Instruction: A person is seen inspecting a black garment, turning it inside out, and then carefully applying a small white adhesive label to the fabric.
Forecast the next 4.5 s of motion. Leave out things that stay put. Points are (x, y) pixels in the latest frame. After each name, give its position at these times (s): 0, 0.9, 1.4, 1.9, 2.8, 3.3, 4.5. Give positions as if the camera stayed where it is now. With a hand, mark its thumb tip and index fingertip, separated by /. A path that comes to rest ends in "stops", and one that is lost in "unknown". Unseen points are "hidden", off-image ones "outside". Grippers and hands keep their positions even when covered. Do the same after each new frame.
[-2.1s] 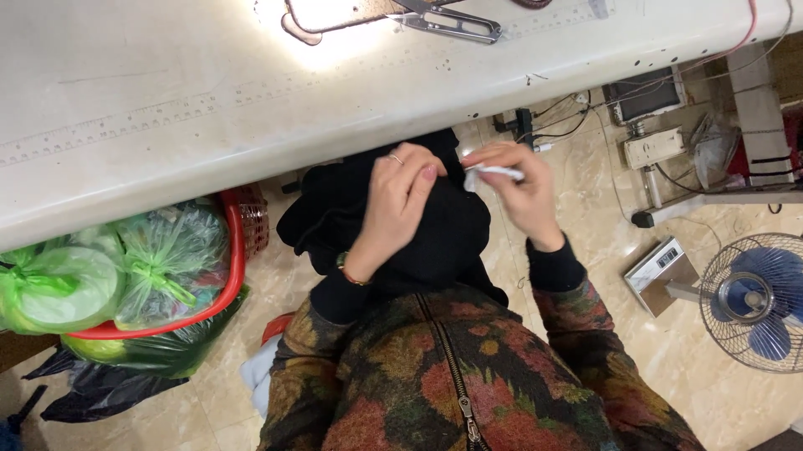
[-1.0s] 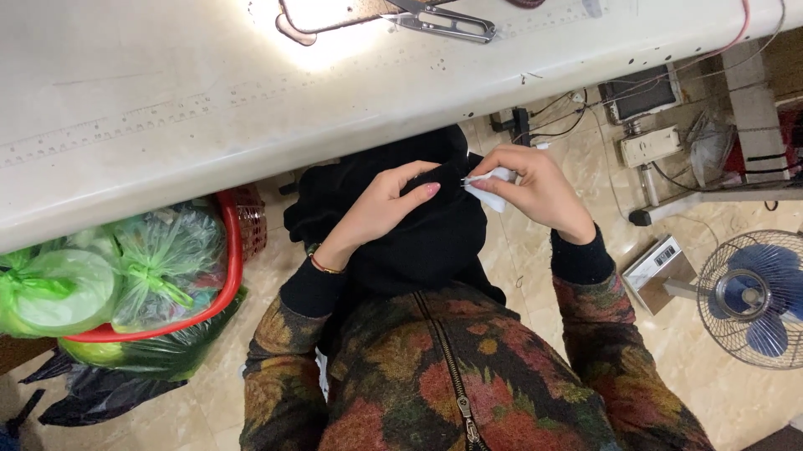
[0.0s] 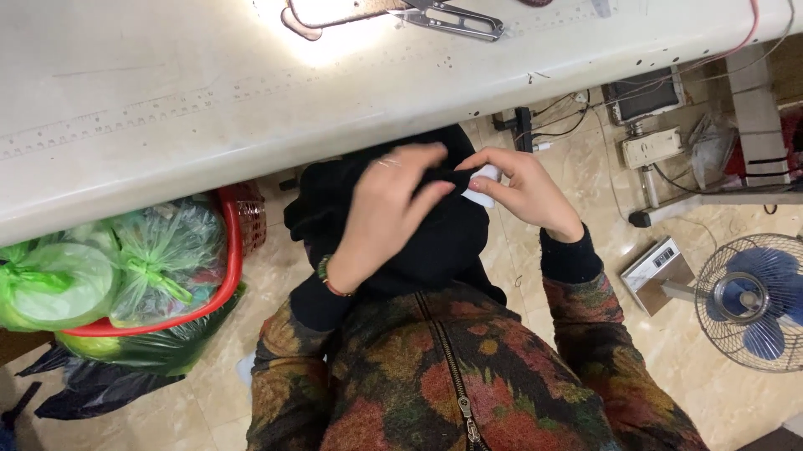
small white label: (482, 187) (465, 172) (453, 167) (454, 174) (464, 187) (476, 186) (484, 195)
left hand: (443, 181)/(436, 149) (436, 162)/(435, 180) (430, 156)/(430, 174) (432, 162)/(439, 168) (443, 167)/(449, 164) (474, 209)/(451, 177) (426, 191)/(433, 191)
right hand: (467, 181)/(458, 165) (453, 193)/(466, 140) (458, 176)/(455, 164) (457, 169)/(453, 166) (453, 168)/(458, 163) (471, 190)/(451, 174) (478, 207)/(468, 176)

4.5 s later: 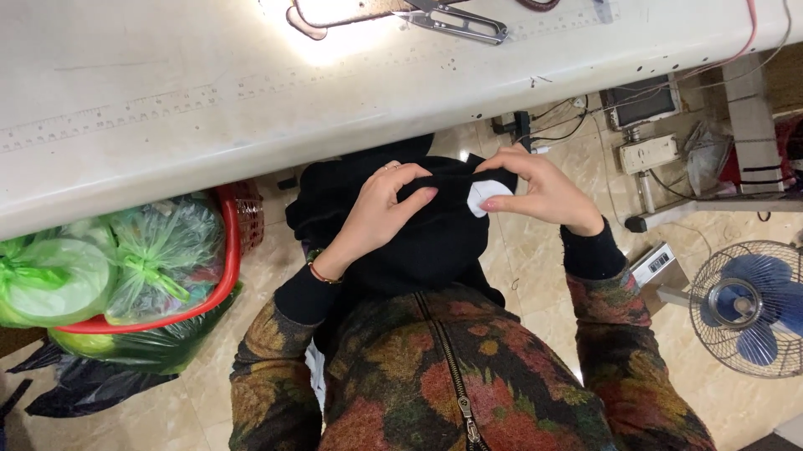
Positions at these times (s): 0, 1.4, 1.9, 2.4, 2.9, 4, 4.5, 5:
black garment: (404, 231) (406, 234) (412, 235) (418, 237) (415, 236) (410, 229) (404, 225) (547, 281)
small white label: (486, 197) (483, 235) (480, 247) (499, 232) (492, 224) hidden hidden hidden
left hand: (428, 192)/(436, 192) (438, 225)/(431, 215) (444, 247)/(440, 217) (464, 222)/(459, 193) (458, 200)/(458, 193) (418, 194)/(415, 218) (436, 248)/(431, 232) (430, 326)/(427, 316)
right hand: (479, 208)/(470, 177) (472, 227)/(474, 210) (464, 237)/(457, 227) (483, 218)/(484, 209) (481, 205)/(477, 193) (466, 203)/(448, 174) (449, 245)/(443, 232) outside/(801, 323)

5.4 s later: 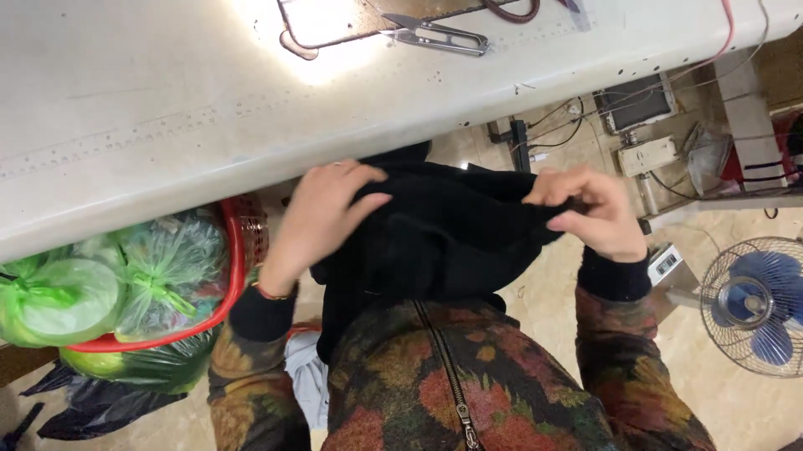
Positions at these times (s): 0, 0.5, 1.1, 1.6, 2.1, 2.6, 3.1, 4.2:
black garment: (433, 232) (428, 235) (419, 238) (415, 238) (416, 237) (416, 237) (418, 237) (416, 229)
left hand: (386, 195)/(385, 177) (479, 220)/(482, 205) (465, 244)/(440, 223) (466, 253)/(451, 220) (455, 233)/(443, 223) (451, 223)/(431, 235) (425, 184)/(408, 214) (428, 195)/(410, 224)
right hand: (546, 222)/(548, 200) (510, 218)/(511, 206) (481, 229)/(482, 219) (473, 237)/(472, 230) (468, 236)/(471, 228) (476, 228)/(480, 218) (504, 161)/(491, 168) (497, 155)/(504, 161)

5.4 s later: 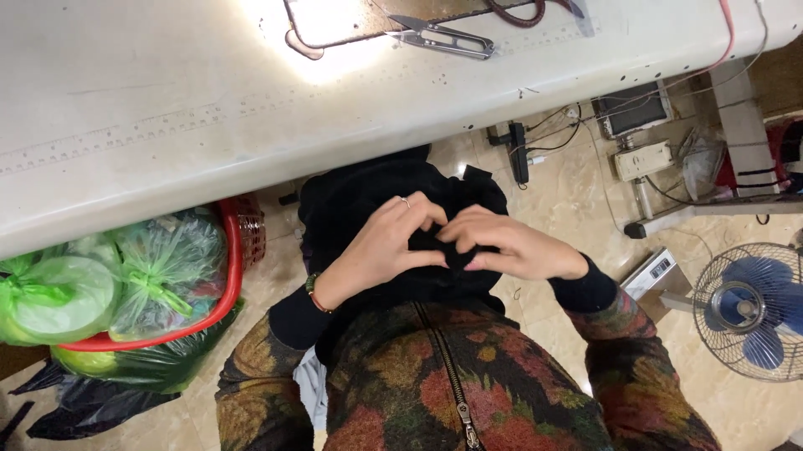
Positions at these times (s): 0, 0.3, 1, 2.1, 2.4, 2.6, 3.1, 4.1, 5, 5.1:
left hand: (450, 261)/(441, 231) (454, 282)/(442, 263) (433, 263)/(425, 249) (441, 256)/(437, 247) (446, 260)/(437, 239) (438, 258)/(421, 240) (448, 246)/(441, 251) (430, 207)/(411, 230) (436, 219)/(419, 241) (437, 217)/(424, 236)
right hand: (460, 263)/(460, 259) (481, 280)/(480, 278) (471, 256)/(470, 251) (468, 259)/(466, 255) (466, 256)/(464, 252) (475, 255)/(476, 248) (468, 241)/(465, 234) (494, 171)/(502, 176) (452, 236)/(447, 216) (454, 226)/(449, 213)

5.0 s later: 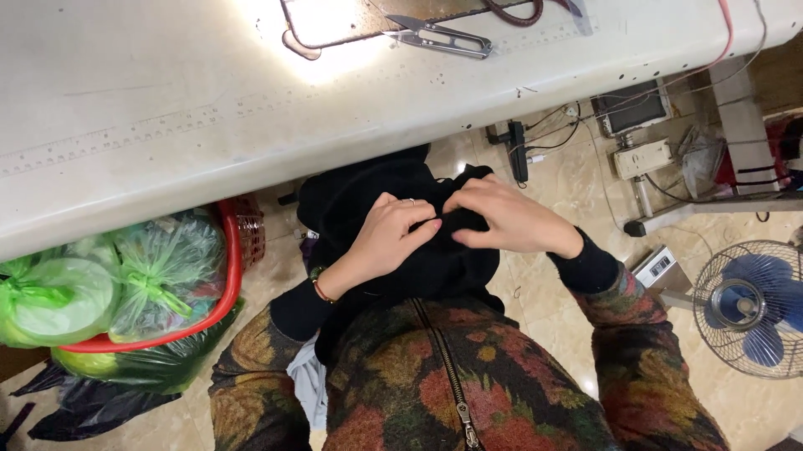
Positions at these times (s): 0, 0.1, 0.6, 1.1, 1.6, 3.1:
left hand: (436, 221)/(419, 242) (437, 219)/(423, 237) (439, 224)/(430, 238) (435, 222)/(436, 217) (425, 198)/(424, 196) (423, 196)/(426, 208)
right hand: (452, 238)/(447, 218) (454, 227)/(449, 214) (461, 218)/(448, 213) (460, 215)/(456, 213) (459, 217)/(457, 214) (473, 195)/(468, 191)

